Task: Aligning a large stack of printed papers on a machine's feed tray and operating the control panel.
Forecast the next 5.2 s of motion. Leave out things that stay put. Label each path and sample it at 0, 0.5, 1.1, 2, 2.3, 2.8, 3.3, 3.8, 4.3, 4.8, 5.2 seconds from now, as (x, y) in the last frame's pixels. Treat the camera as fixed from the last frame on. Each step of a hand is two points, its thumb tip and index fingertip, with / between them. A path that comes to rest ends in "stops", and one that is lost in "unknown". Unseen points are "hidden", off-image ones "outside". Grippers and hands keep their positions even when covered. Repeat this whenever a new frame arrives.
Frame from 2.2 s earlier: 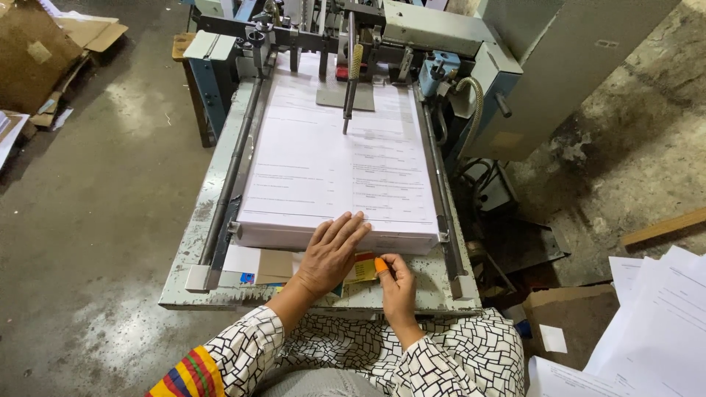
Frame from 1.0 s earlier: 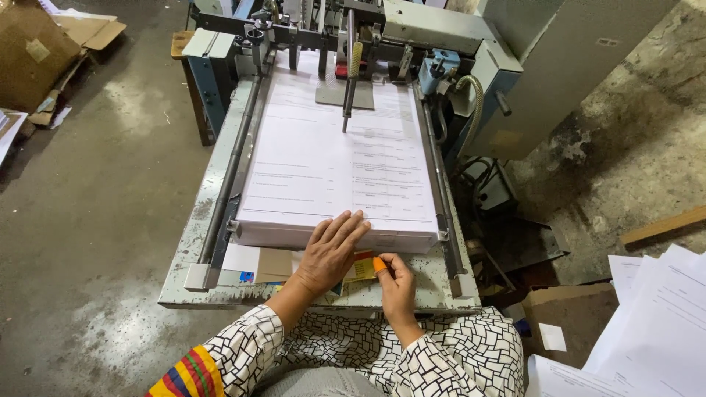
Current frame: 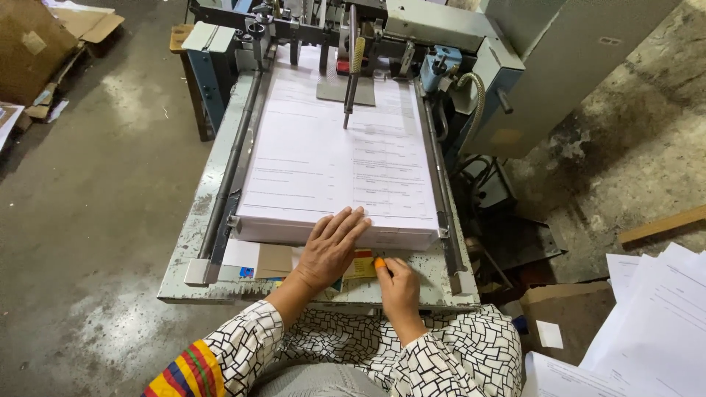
right hand: (378, 267)/(374, 270) (381, 265)/(378, 266) (386, 261)/(386, 275) stops

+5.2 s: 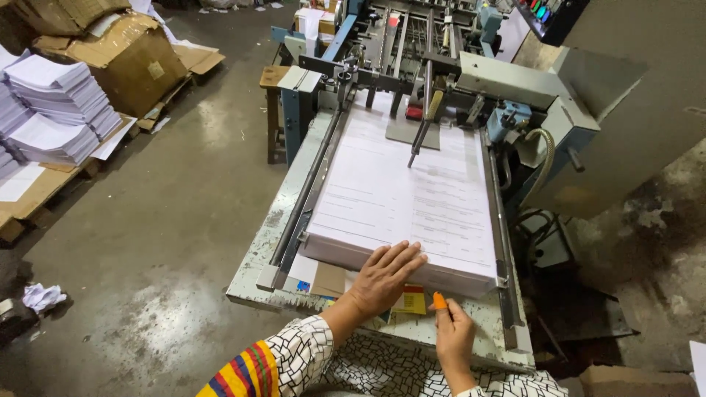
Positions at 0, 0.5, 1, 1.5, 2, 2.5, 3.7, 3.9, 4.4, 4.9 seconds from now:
left hand: (394, 273)/(424, 256) (393, 272)/(424, 256) (397, 274)/(424, 256) (407, 279)/(431, 260) (406, 280)/(428, 259) (414, 279)/(427, 255) (404, 274)/(426, 256) stops
right hand: (438, 303)/(429, 311) (437, 304)/(429, 310) (436, 293)/(442, 281) (477, 265)/(524, 246) (474, 264)/(519, 248) (425, 291)/(432, 263) (432, 289)/(436, 262) stops

